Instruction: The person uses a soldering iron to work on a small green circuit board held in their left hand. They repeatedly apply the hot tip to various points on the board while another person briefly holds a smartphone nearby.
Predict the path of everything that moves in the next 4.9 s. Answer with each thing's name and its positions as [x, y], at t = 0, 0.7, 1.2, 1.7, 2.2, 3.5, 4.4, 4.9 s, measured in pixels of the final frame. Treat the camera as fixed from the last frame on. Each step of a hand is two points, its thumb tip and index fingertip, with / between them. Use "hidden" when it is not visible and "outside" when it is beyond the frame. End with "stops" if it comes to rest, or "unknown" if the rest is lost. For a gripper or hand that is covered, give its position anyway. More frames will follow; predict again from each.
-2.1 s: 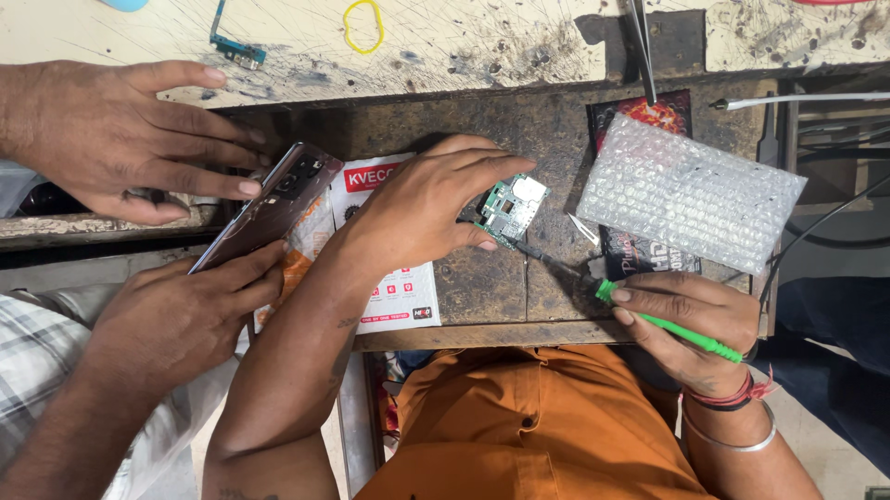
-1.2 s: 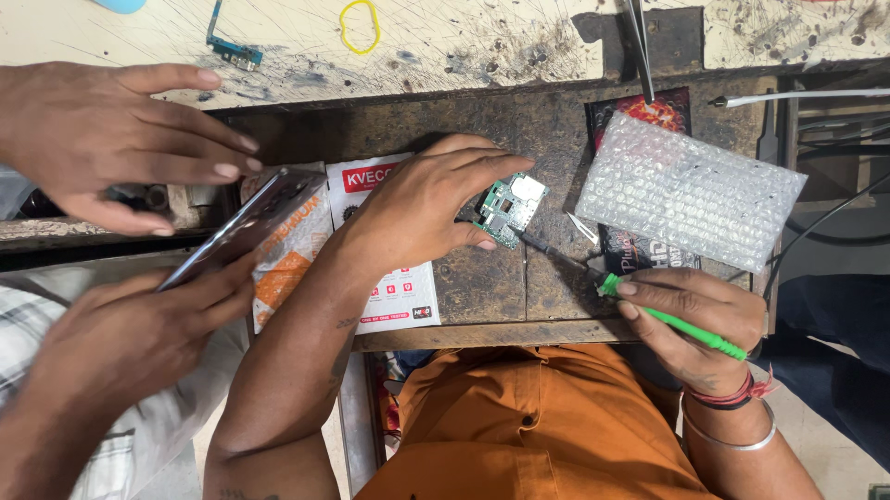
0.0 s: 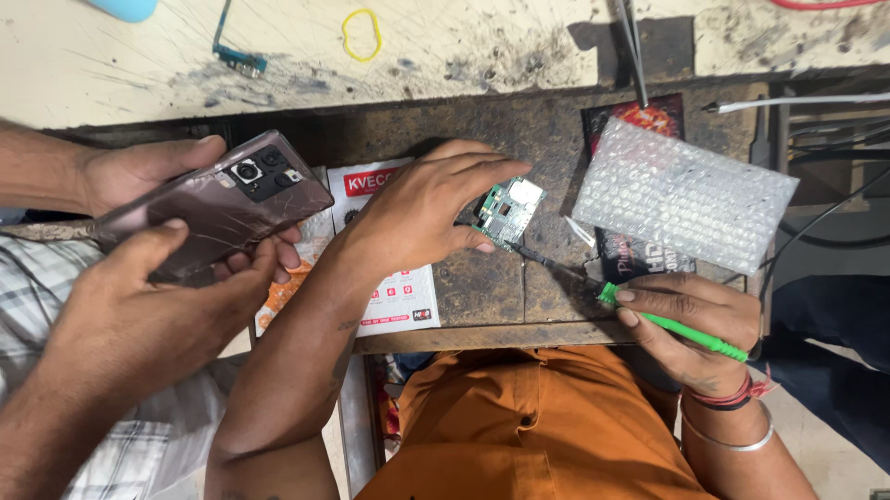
green-handled soldering iron: [626, 301] [740, 277] [802, 311] [638, 302] [638, 309] stops
right hand: [627, 304]/[629, 291] [738, 297]/[744, 270] [805, 336]/[829, 316] [639, 301]/[643, 289] [637, 308]/[643, 298] stops

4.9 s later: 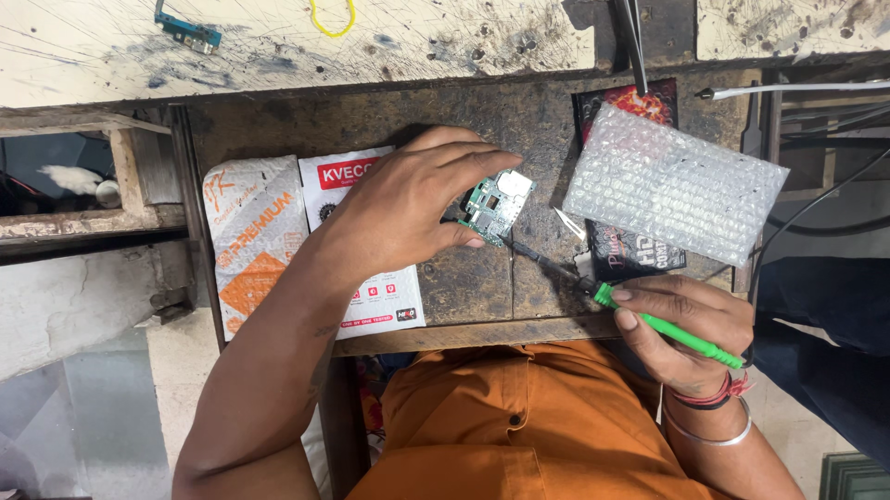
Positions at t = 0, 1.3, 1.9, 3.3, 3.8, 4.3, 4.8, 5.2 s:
small green circuit board: [495, 206] [494, 206] [495, 206] [494, 207] [493, 204] [491, 198] [494, 196] [493, 187]
green-handled soldering iron: [622, 303] [615, 302] [615, 301] [615, 293] [606, 293] [715, 276] [721, 203] [642, 235]
left hand: [477, 248]/[513, 158] [477, 251]/[511, 157] [477, 251]/[514, 155] [477, 248]/[513, 155] [471, 248]/[511, 155] [470, 243]/[505, 153] [476, 240]/[513, 148] [477, 228]/[514, 133]
right hand: [621, 301]/[625, 291] [616, 302]/[619, 291] [615, 301]/[618, 289] [616, 296]/[617, 281] [609, 299]/[611, 286] [685, 287]/[711, 274] [700, 224]/[720, 204] [643, 258]/[652, 238]

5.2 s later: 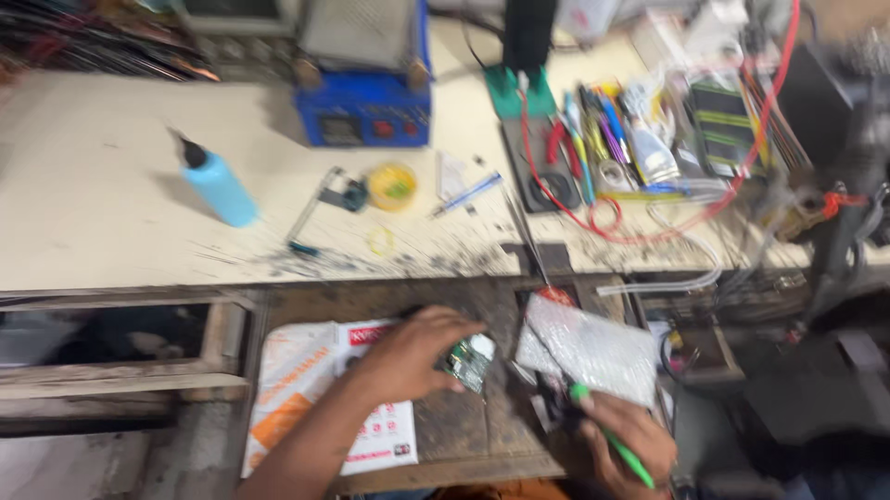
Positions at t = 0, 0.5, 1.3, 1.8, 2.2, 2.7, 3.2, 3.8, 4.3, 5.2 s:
green-handled soldering iron: [583, 399] [578, 391] [574, 389] [576, 396] [578, 407] [590, 440] [581, 443] [580, 445] [579, 447] [592, 440]
left hand: [457, 395]/[481, 322] [458, 385]/[483, 316] [459, 385]/[485, 313] [458, 389]/[481, 316] [456, 394]/[481, 320] [464, 403]/[488, 329] [466, 403]/[488, 330] [465, 404]/[488, 330] [464, 404]/[487, 332] [470, 431]/[480, 335]
right hand: [589, 419]/[588, 398] [579, 389]/[577, 369] [571, 371]/[567, 357] [581, 389]/[576, 378] [580, 410]/[582, 390] [588, 441]/[595, 429] [579, 441]/[585, 430] [577, 443]/[583, 432] [577, 445]/[581, 435] [591, 442]/[599, 432]

